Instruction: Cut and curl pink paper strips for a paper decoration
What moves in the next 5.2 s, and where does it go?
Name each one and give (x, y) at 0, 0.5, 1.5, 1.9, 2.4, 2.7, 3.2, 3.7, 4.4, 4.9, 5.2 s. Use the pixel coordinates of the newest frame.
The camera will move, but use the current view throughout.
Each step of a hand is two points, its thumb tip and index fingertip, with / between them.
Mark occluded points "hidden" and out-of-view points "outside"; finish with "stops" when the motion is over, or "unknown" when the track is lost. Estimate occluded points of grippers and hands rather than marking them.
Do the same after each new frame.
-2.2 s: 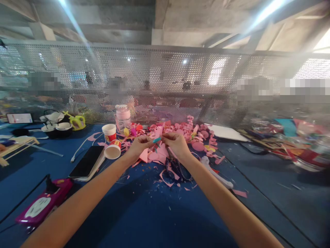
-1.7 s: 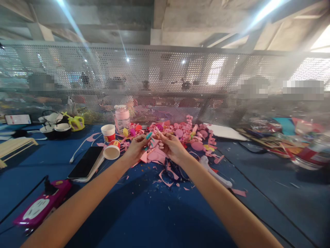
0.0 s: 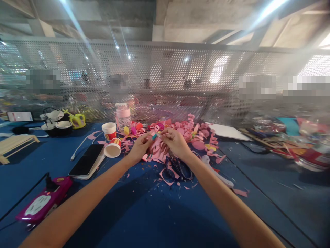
pink paper strip: (158, 136) (155, 139) (149, 137) (150, 137) (150, 138) (152, 137) (151, 139) (150, 141) stops
left hand: (157, 138)/(155, 140) (155, 137)/(152, 141) (147, 135)/(145, 140) (148, 133)/(146, 139) (146, 133)/(146, 139) (149, 135)/(148, 142) (147, 135)/(146, 143) (146, 136)/(145, 143) (143, 133)/(144, 139) stops
right hand: (157, 136)/(160, 135) (155, 137)/(159, 137) (153, 145)/(148, 132) (155, 141)/(149, 135) (159, 138)/(151, 134) (157, 138)/(154, 133) (154, 141)/(154, 139) (152, 144)/(153, 143) stops

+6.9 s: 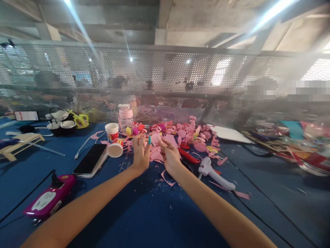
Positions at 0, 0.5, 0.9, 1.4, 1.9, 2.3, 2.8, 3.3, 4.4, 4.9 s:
pink paper strip: (155, 141) (155, 146) (158, 150) (162, 153) (161, 153) (160, 155) (158, 154) (159, 155) (159, 153) (159, 151)
left hand: (148, 142)/(150, 142) (155, 151)/(156, 149) (156, 153)/(158, 153) (158, 154)/(161, 157) (155, 149)/(155, 154) (157, 154)/(158, 158) (156, 152)/(155, 157) (156, 154)/(156, 158) (159, 152)/(158, 155) (161, 155)/(159, 147)
right hand: (158, 141)/(161, 139) (155, 148)/(158, 144) (162, 152)/(161, 152) (167, 152)/(167, 157) (168, 152)/(168, 152) (160, 156)/(163, 152) (161, 157)/(161, 158) (162, 157)/(161, 159) (160, 152)/(159, 156) (161, 153)/(162, 156)

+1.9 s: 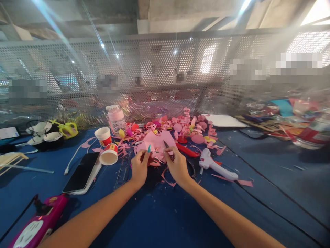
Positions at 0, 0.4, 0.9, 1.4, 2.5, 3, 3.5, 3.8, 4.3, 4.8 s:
left hand: (151, 151)/(152, 155) (154, 155)/(155, 159) (152, 153)/(152, 159) (153, 156)/(153, 160) (155, 153)/(155, 156) (158, 156)/(155, 147) (154, 152)/(151, 147) (152, 151)/(151, 148) (153, 151)/(151, 149) (158, 156)/(158, 154)
right hand: (165, 151)/(165, 152) (157, 157)/(160, 152) (158, 158)/(158, 159) (159, 157)/(158, 160) (156, 153)/(156, 157) (157, 154)/(159, 157) (159, 152)/(159, 159) (157, 157)/(158, 166) (162, 154)/(162, 160) (161, 154)/(159, 160)

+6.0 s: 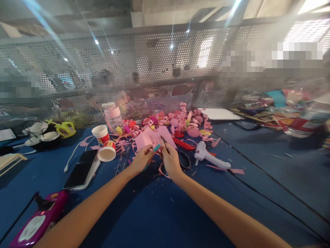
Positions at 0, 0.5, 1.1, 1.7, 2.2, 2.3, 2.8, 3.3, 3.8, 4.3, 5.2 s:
left hand: (157, 148)/(157, 153) (160, 151)/(159, 153) (159, 149)/(157, 154) (159, 151)/(158, 152) (158, 146)/(157, 155) (158, 147)/(155, 155) (158, 148)/(154, 159) (155, 146)/(155, 155) (156, 147)/(154, 153) (158, 149)/(155, 154) (153, 145)/(152, 153)
right hand: (162, 143)/(162, 153) (159, 143)/(162, 154) (157, 144)/(160, 154) (157, 143)/(159, 154) (157, 144)/(158, 154) (157, 145)/(158, 155) (156, 146)/(157, 154) (157, 143)/(159, 155) (157, 144)/(158, 155) (157, 148)/(157, 156) (155, 145)/(158, 156)

